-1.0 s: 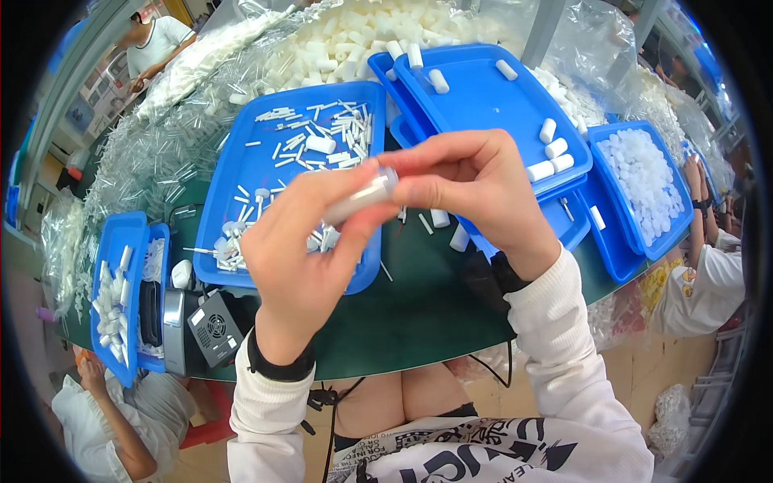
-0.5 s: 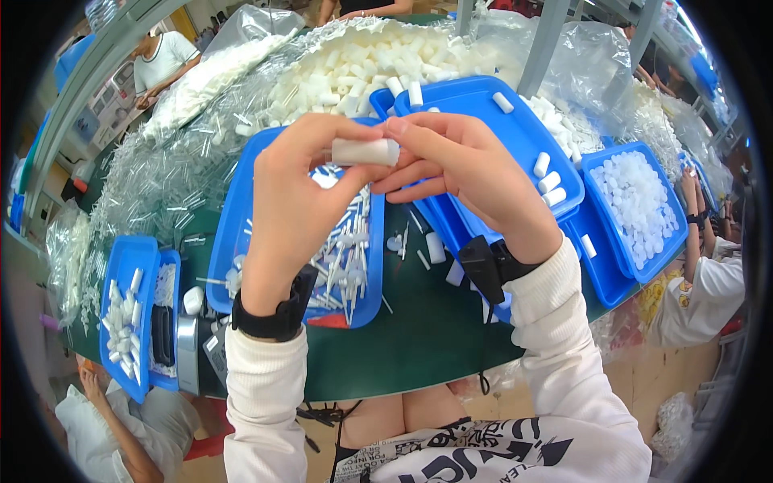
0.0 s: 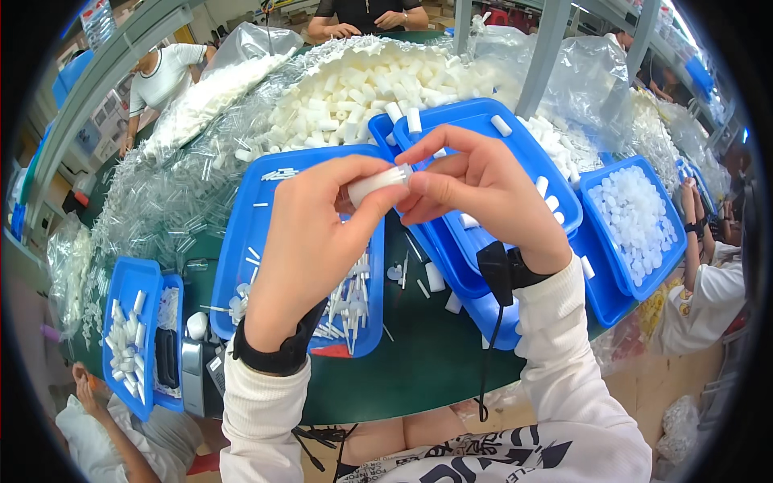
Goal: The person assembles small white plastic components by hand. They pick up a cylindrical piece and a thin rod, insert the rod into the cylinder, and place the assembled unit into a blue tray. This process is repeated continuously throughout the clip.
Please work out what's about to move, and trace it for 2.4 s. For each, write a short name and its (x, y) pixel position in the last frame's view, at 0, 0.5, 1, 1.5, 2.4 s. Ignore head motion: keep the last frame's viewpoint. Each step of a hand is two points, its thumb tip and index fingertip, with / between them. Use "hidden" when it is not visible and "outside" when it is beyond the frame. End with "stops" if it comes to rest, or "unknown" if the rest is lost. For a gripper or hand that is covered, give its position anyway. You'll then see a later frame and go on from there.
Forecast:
white plastic cylinder with clear cap and thin rod: (378, 185) (378, 165) (373, 160) (388, 144) (406, 145)
left hand: (394, 192)/(390, 178) (387, 178)/(380, 142) (370, 177)/(361, 152) (366, 164)/(340, 134) (383, 177)/(370, 150)
right hand: (416, 180)/(402, 160) (414, 153)/(395, 145) (409, 175)/(395, 153) (427, 149)/(413, 127) (421, 148)/(413, 125)

